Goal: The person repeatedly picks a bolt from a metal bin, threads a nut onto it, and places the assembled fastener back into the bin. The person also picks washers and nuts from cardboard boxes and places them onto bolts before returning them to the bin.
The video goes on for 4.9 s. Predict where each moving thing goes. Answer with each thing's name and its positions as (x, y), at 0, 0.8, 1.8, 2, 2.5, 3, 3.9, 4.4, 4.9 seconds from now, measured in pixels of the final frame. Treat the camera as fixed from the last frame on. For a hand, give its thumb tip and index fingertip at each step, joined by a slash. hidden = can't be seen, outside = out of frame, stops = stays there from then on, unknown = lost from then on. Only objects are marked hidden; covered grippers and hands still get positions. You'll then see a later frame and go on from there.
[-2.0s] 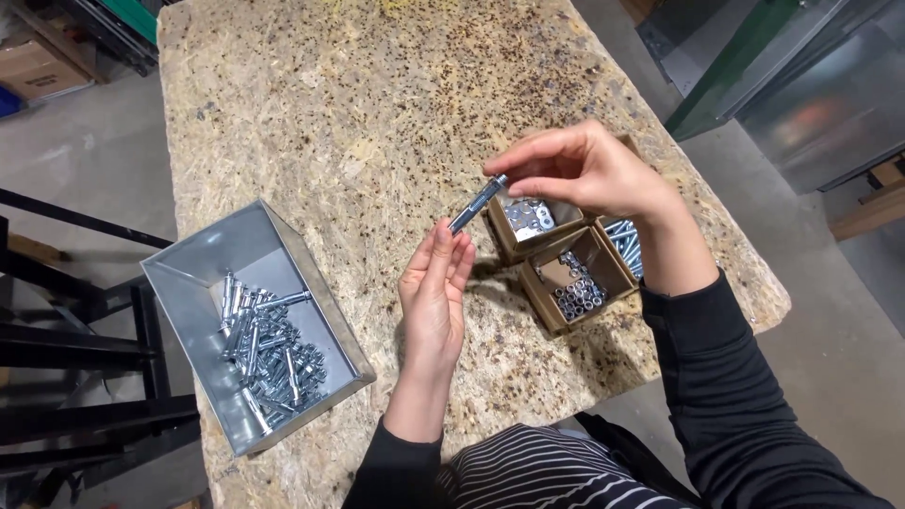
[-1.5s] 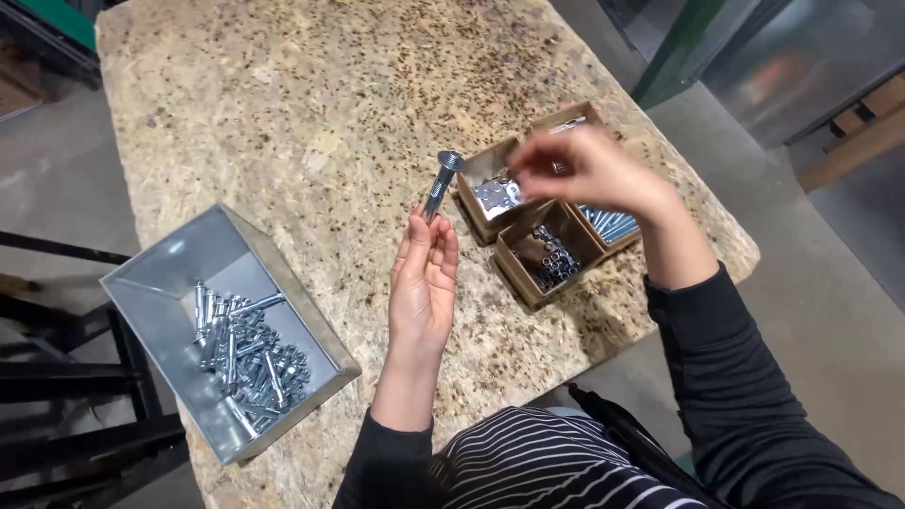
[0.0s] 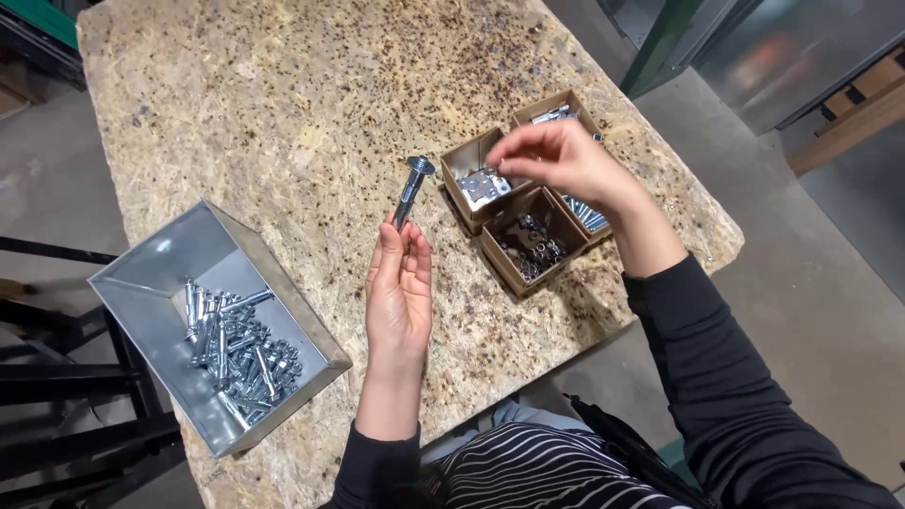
sleeved anchor bolt: (409, 194) (366, 184) (354, 199) (351, 196) (354, 193) (360, 195) (359, 189) (374, 208) (374, 210)
flat steel washer: (420, 165) (375, 154) (366, 168) (362, 169) (365, 163) (371, 163) (383, 163) (412, 193) (409, 193)
steel hex nut: (493, 167) (361, 146) (346, 159) (344, 157) (347, 156) (362, 157) (386, 158) (418, 191) (414, 190)
left hand: (384, 232)/(395, 217) (338, 228)/(349, 211) (328, 242)/(338, 224) (326, 242)/(336, 223) (326, 234)/(337, 216) (335, 232)/(335, 216) (326, 219)/(320, 206) (348, 228)/(323, 202) (345, 234)/(319, 207)
right hand: (500, 179)/(488, 172) (363, 149)/(340, 129) (348, 169)/(340, 144) (347, 158)/(330, 138) (345, 172)/(354, 150) (345, 158)/(356, 145) (405, 167)/(382, 144) (418, 163)/(431, 211) (416, 186)/(407, 189)

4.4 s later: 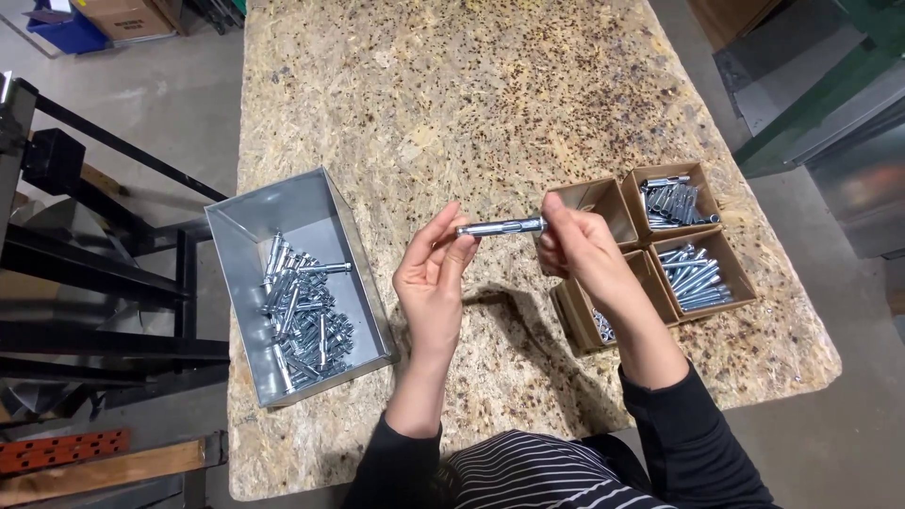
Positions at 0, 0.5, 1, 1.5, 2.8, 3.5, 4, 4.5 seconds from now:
sleeved anchor bolt: (501, 228) (497, 229) (489, 228) (494, 233) (261, 277) hidden hidden hidden
left hand: (471, 239)/(457, 208) (463, 243)/(447, 211) (450, 240)/(443, 216) (453, 238)/(452, 224) (273, 289)/(264, 290) (285, 303)/(285, 288) (467, 272)/(471, 258) (541, 268)/(545, 253)
right hand: (555, 198)/(551, 247) (545, 219)/(534, 219) (532, 229)/(527, 239) (540, 227)/(528, 249) (424, 288)/(423, 285) (468, 272)/(467, 269) (688, 231)/(690, 229) (752, 260)/(754, 256)

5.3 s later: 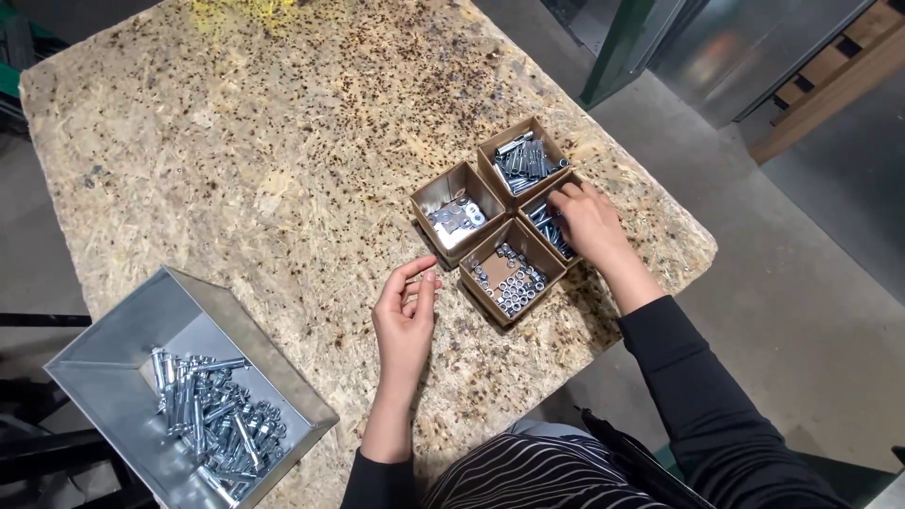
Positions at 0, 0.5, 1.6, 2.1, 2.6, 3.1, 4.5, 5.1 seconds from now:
threaded steel bolt: hidden (569, 171) (382, 252) (384, 258) (392, 258) (370, 271) (336, 291) (369, 272)
slotted metal sleeve: hidden hidden hidden hidden (506, 152) (452, 223) (336, 291) (368, 274)
left hand: (434, 280)/(435, 262) (439, 278)/(439, 260) (363, 278)/(364, 262) (359, 283)/(360, 268) (368, 283)/(369, 267) (344, 298)/(346, 281) (314, 329)/(320, 305) (341, 305)/(348, 285)
right hand: (563, 224)/(556, 213) (566, 191)/(570, 184) (525, 158)/(524, 150) (497, 172)/(494, 169) (499, 166)/(495, 151) (441, 239)/(436, 213) (437, 236)/(424, 197) (512, 227)/(510, 197)

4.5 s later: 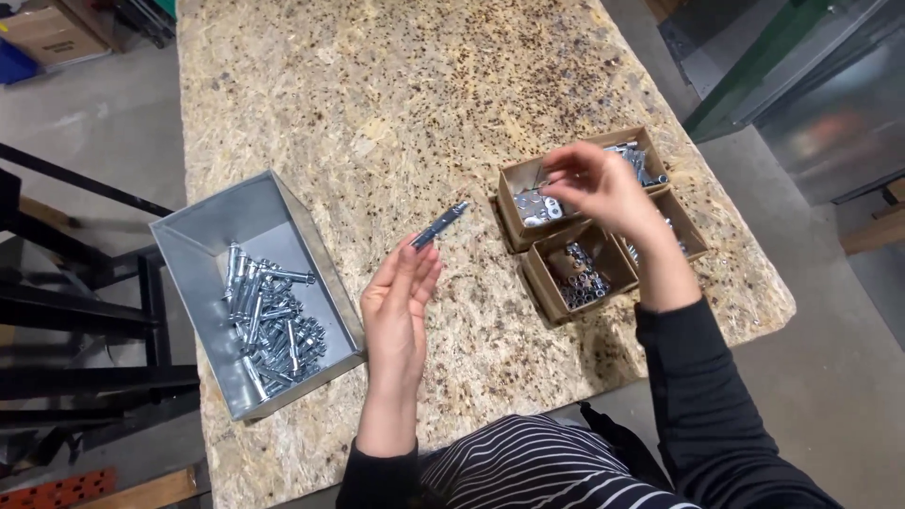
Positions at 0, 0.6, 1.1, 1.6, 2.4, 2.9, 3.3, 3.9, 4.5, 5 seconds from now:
threaded steel bolt: (437, 228) (469, 221) (470, 215) (466, 210) (461, 231) (447, 258) (458, 261) (457, 243) stops
slotted metal sleeve: (437, 228) (468, 222) (469, 216) (465, 211) (459, 232) (447, 258) (458, 261) (457, 244) (459, 241) (457, 236)
flat steel washer: hidden hidden hidden hidden (529, 233) (473, 233) (475, 237) (459, 219) (462, 216) (464, 211)
left hand: (410, 254)/(417, 237) (439, 240)/(445, 228) (438, 232)/(446, 221) (434, 229)/(442, 219) (425, 256)/(432, 239) (415, 288)/(422, 267) (429, 289)/(442, 270) (457, 270)/(470, 253) (456, 266)/(467, 249) (452, 263)/(463, 245)
right hand: (540, 206)/(540, 167) (609, 222)/(615, 194) (550, 207)/(548, 204) (548, 207)/(542, 208) (529, 245)/(534, 228) (471, 247)/(481, 239) (474, 258)/(481, 247) (589, 246)/(590, 227) (564, 279)/(566, 275) (571, 261)/(568, 249)

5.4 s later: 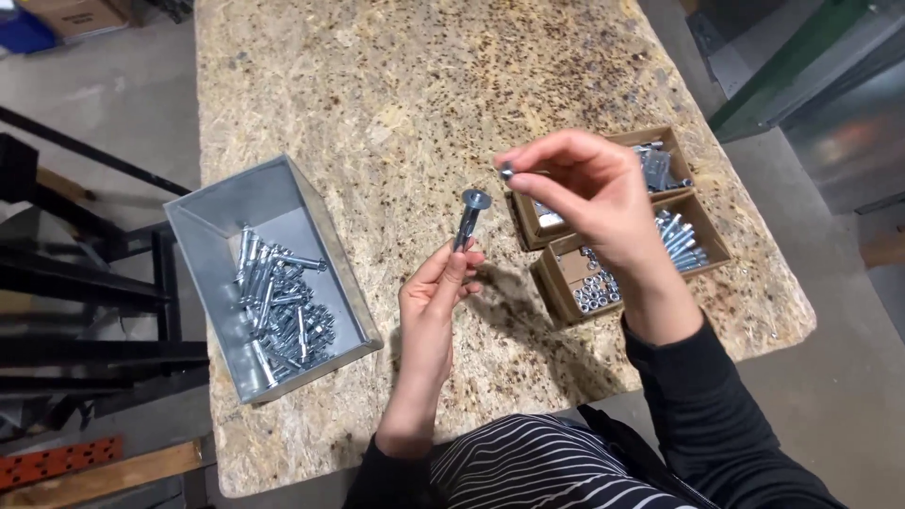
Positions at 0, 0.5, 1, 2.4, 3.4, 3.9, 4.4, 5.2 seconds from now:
threaded steel bolt: (467, 225) (439, 228) (437, 241) (461, 246) (461, 240) (466, 243) stops
slotted metal sleeve: (467, 225) (439, 228) (437, 241) (463, 244) (464, 239) (467, 242) (471, 242) (473, 237)
flat steel washer: (477, 198) (455, 199) (463, 211) (498, 224) (495, 219) (501, 222) stops
steel hex nut: (505, 173) (455, 195) (467, 205) (502, 219) (499, 214) (505, 219) stops
left hand: (459, 255)/(469, 236) (428, 261)/(426, 237) (424, 271)/(410, 245) (446, 271)/(434, 250) (445, 266)/(433, 245) (449, 270)/(437, 248) (456, 268)/(446, 243) (451, 257)/(446, 237)
right hand: (509, 183)/(517, 167) (458, 205)/(444, 182) (471, 214)/(460, 191) (490, 188)/(524, 247) (504, 217)/(489, 206) (507, 217)/(495, 212) (514, 213)/(502, 213) (508, 203)/(509, 238)

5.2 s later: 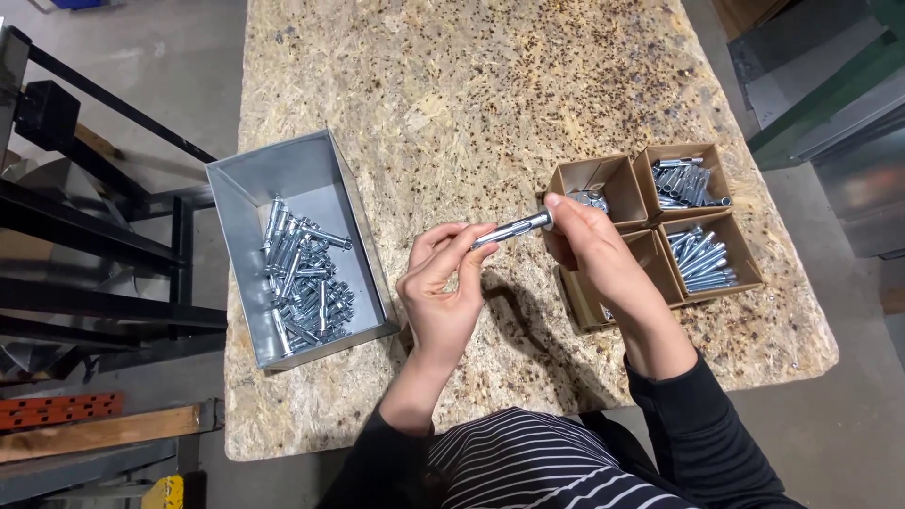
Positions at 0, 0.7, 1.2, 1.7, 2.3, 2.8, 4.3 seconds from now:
threaded steel bolt: (511, 230) (394, 199) (271, 229) hidden hidden hidden hidden
slotted metal sleeve: (513, 229) (398, 198) (271, 229) hidden hidden hidden hidden
flat steel washer: (547, 218) (424, 198) hidden hidden hidden hidden hidden
steel hex nut: (552, 216) (432, 197) hidden hidden hidden hidden hidden
left hand: (490, 246)/(489, 226) (373, 194)/(366, 176) (288, 231)/(273, 227) (289, 250)/(265, 242) (543, 213)/(545, 194) (603, 235)/(608, 215) (588, 230)/(592, 212)
right hand: (552, 200)/(548, 235) (506, 207)/(499, 249) (427, 243)/(437, 266) (441, 239)/(445, 262) (630, 236)/(624, 256) (780, 246)/(766, 265) (726, 228)/(733, 217)

